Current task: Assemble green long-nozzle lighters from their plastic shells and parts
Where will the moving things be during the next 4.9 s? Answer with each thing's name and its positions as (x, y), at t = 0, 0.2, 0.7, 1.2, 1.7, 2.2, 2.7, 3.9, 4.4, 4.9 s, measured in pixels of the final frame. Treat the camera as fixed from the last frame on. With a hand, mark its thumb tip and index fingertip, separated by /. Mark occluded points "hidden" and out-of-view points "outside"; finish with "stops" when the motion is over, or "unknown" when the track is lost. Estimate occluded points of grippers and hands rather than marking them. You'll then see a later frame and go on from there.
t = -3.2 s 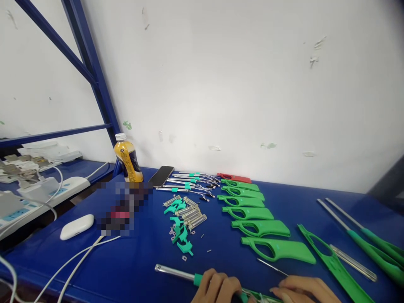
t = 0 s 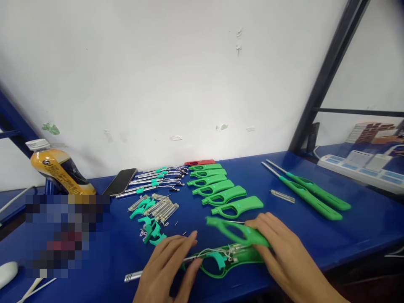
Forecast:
green half-shell cover: (240, 232) (240, 229) (212, 242) (215, 238) (211, 236) (216, 232) (214, 234) (238, 230) (243, 264) (236, 260)
left hand: (194, 257)/(197, 232) (201, 260)/(209, 250) (199, 258)/(208, 252) (198, 259)/(208, 256) (199, 259)/(208, 257) (200, 261)/(207, 253) (198, 259)/(210, 253) (195, 260)/(207, 242) (202, 269)/(209, 252) (185, 265)/(197, 244)
right hand: (249, 237)/(239, 234) (244, 233)/(240, 249) (220, 245)/(216, 253) (221, 242)/(216, 252) (221, 243)/(215, 249) (224, 237)/(219, 249) (223, 239)/(219, 249) (251, 231)/(238, 223) (245, 236)/(242, 245) (239, 264)/(225, 240)

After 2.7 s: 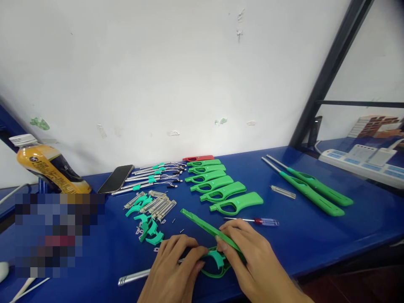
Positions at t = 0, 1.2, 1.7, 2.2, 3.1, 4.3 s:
green long-nozzle lighter body: (213, 262) (210, 262) (216, 261) (206, 266) (211, 265) (212, 264)
green half-shell cover: (213, 231) (236, 226) (235, 263) (226, 258) stops
left hand: (195, 257)/(208, 251) (193, 259)/(205, 240) (199, 269)/(207, 252) (182, 265)/(195, 243) (182, 263)/(199, 247) (174, 267)/(184, 242)
right hand: (222, 238)/(217, 248) (251, 229)/(238, 220) (245, 235)/(242, 243) (238, 263)/(224, 238) stops

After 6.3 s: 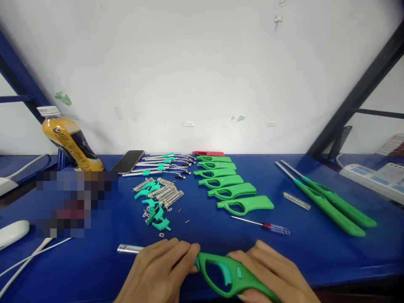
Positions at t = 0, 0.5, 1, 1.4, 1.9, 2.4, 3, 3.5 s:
green long-nozzle lighter body: (216, 274) (215, 280) (212, 265) (210, 253) (212, 263) (210, 261) (203, 258) (205, 254)
green half-shell cover: (237, 275) (239, 284) (233, 263) (233, 252) (234, 263) (227, 257) (223, 253) (224, 254)
tiny metal screw: (187, 221) (187, 221) (187, 221) (187, 221) (187, 221) (187, 221) (187, 221) (181, 208)
left hand: (183, 265)/(200, 251) (182, 262)/(203, 251) (169, 258)/(197, 246) (169, 244)/(192, 240) (174, 259)/(205, 243) (171, 261)/(204, 245) (180, 221)/(187, 221) (171, 204)/(174, 215)

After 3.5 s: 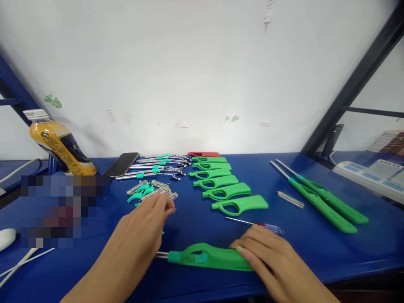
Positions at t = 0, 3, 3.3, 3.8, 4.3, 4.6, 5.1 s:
green long-nozzle lighter body: (199, 257) (215, 253) (215, 253) (182, 256) (179, 257) stops
small screwdriver with red and clear handle: (259, 225) hidden (284, 195) (267, 216) (257, 213) (262, 219) (256, 224)
tiny metal screw: (174, 211) (218, 206) (231, 224) hidden hidden hidden hidden
left hand: (164, 207)/(167, 218) (227, 201)/(222, 220) (233, 222)/(230, 233) (230, 243)/(240, 244) stops

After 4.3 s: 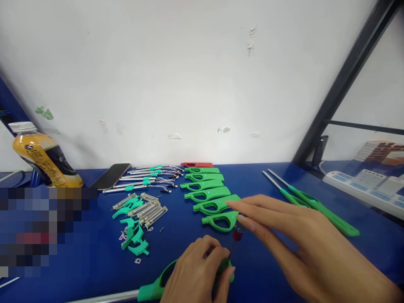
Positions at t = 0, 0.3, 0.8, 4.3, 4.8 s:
small screwdriver with red and clear handle: (237, 234) (240, 242) (240, 246) hidden (239, 250)
right hand: (242, 223)/(225, 218) (233, 238)/(231, 242) (238, 246)/(246, 241) unknown

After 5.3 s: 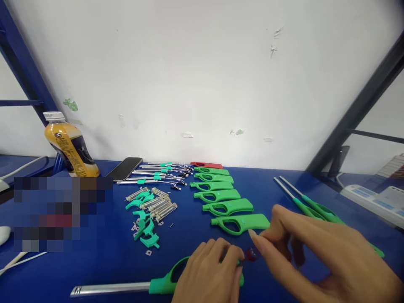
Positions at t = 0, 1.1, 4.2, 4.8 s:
green long-nozzle lighter body: (170, 279) (170, 279) (349, 223) (370, 228)
small screwdriver with red and clear handle: (252, 253) (261, 247) (227, 254) (227, 254)
left hand: (225, 265)/(240, 261) (225, 262)/(234, 268) (192, 229)/(208, 234) (178, 204)/(184, 198)
right hand: (257, 234)/(276, 258) (241, 255)/(275, 255) (380, 238)/(376, 245) (246, 233)/(240, 216)

